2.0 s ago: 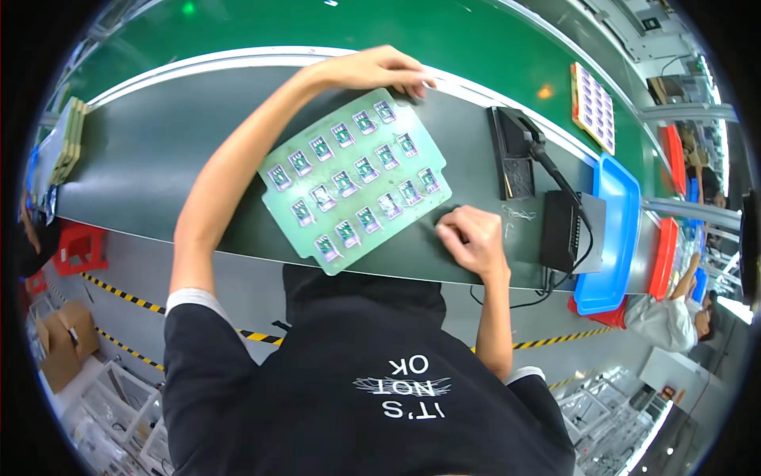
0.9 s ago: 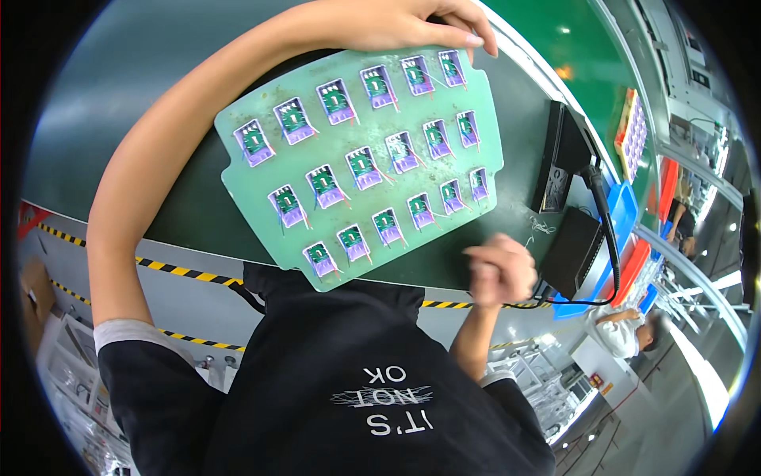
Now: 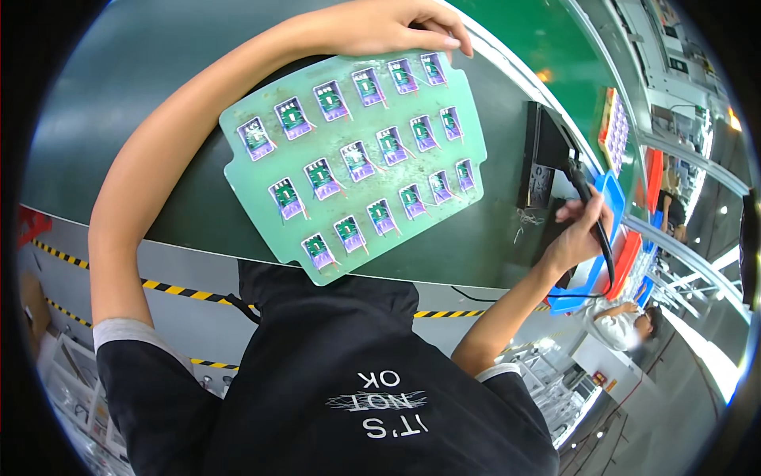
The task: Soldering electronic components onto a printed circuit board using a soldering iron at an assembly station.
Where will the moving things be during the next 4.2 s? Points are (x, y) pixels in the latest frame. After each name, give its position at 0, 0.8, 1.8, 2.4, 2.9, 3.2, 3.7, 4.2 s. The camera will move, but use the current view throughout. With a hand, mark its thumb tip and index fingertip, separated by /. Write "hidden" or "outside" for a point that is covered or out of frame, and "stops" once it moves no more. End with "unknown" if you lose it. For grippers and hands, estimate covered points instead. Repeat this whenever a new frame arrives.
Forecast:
green fixture tray of small circuit boards: (358, 161) (355, 151) (352, 154) (350, 159) (351, 158) (346, 155) (356, 146) (356, 145)
black-handled soldering iron: (580, 184) (587, 164) (466, 161) (455, 165) (460, 167) (503, 161) (550, 142) (542, 147)
left hand: (458, 46)/(467, 54) (440, 30)/(452, 30) (439, 27)/(453, 29) (441, 30)/(453, 30) (442, 30)/(455, 30) (437, 25)/(449, 26) (438, 27)/(448, 25) (435, 14)/(446, 17)
right hand: (602, 199)/(591, 191) (640, 218)/(604, 155) (540, 222)/(526, 200) (516, 221)/(512, 198) (518, 223)/(516, 200) (581, 219)/(561, 204) (598, 200)/(591, 194) (587, 208)/(572, 203)

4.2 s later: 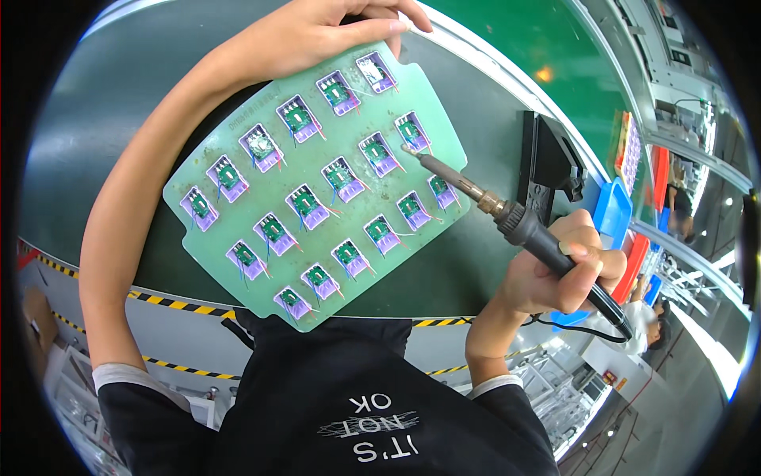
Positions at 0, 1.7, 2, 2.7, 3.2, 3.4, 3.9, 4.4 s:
green fixture tray of small circuit boards: (322, 188) (315, 190) (316, 185) (314, 190) (309, 192) (308, 193) (305, 186) (306, 170)
black-handled soldering iron: (521, 226) (496, 188) (504, 183) (546, 243) (519, 241) (515, 239) (512, 236) (518, 217)
left hand: (403, 25)/(421, 26) (395, 26)/(413, 30) (396, 24)/(414, 28) (388, 23)/(388, 41) unknown
right hand: (588, 267)/(571, 256) (554, 209)/(543, 208) (569, 211)/(553, 209) (601, 268)/(583, 265) (572, 270)/(559, 260) (569, 269)/(558, 259) (565, 265)/(555, 256) (574, 248)/(563, 240)

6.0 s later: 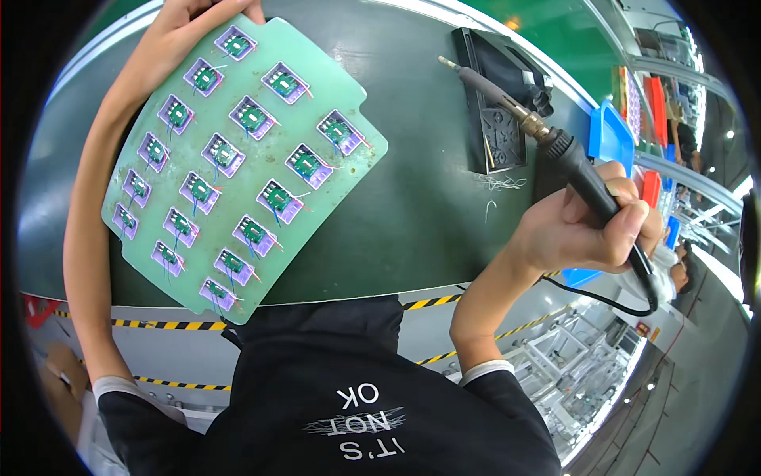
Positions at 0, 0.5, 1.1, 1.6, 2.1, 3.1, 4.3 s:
green fixture tray of small circuit boards: (232, 169) (214, 175) (242, 168) (248, 166) (245, 171) (243, 173) (264, 154)
black-handled soldering iron: (565, 155) (562, 141) (554, 141) (453, 205) (424, 200) (492, 191) (566, 132)
left hand: outside (175, 1)/outside outside outside outside outside outside
right hand: (638, 206)/(611, 200) (648, 206)/(612, 190) (634, 187)/(603, 197) (554, 250)/(528, 224) (501, 220)/(497, 223) (578, 238)/(566, 219) (638, 177)/(608, 197)

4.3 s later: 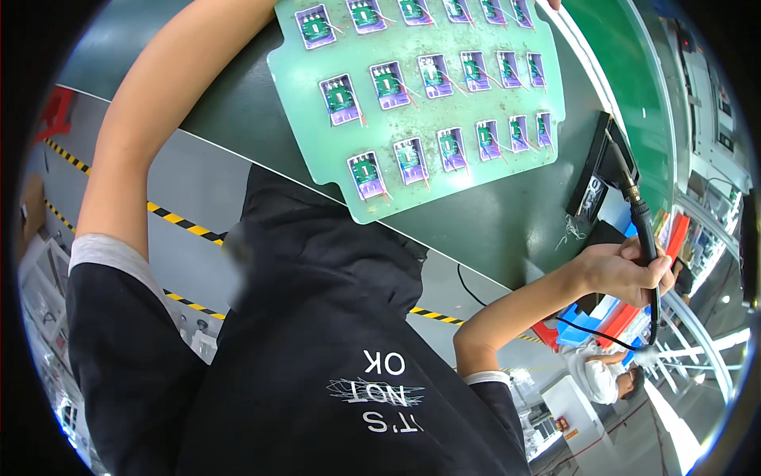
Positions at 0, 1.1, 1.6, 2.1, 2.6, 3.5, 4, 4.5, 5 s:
green fixture tray of small circuit boards: (419, 89) (421, 94) (416, 94) (414, 97) (414, 98) (418, 92) (415, 90) (419, 94) (471, 30)
black-handled soldering iron: (640, 214) (632, 212) (626, 212) (625, 213) (624, 214) (622, 217) (621, 216) (642, 138) (603, 82)
left hand: outside/(550, 5) (543, 0)/(549, 7) outside/(543, 5) outside/(542, 7) outside/(541, 8) outside/(537, 8) outside/(537, 8) outside outside
right hand: (669, 260)/(647, 265) (661, 254)/(644, 257) (657, 253)/(639, 256) (655, 255)/(635, 260) (653, 256)/(634, 260) (650, 259)/(634, 260) (651, 259)/(631, 263) (688, 178)/(672, 183) (664, 114)/(652, 123)

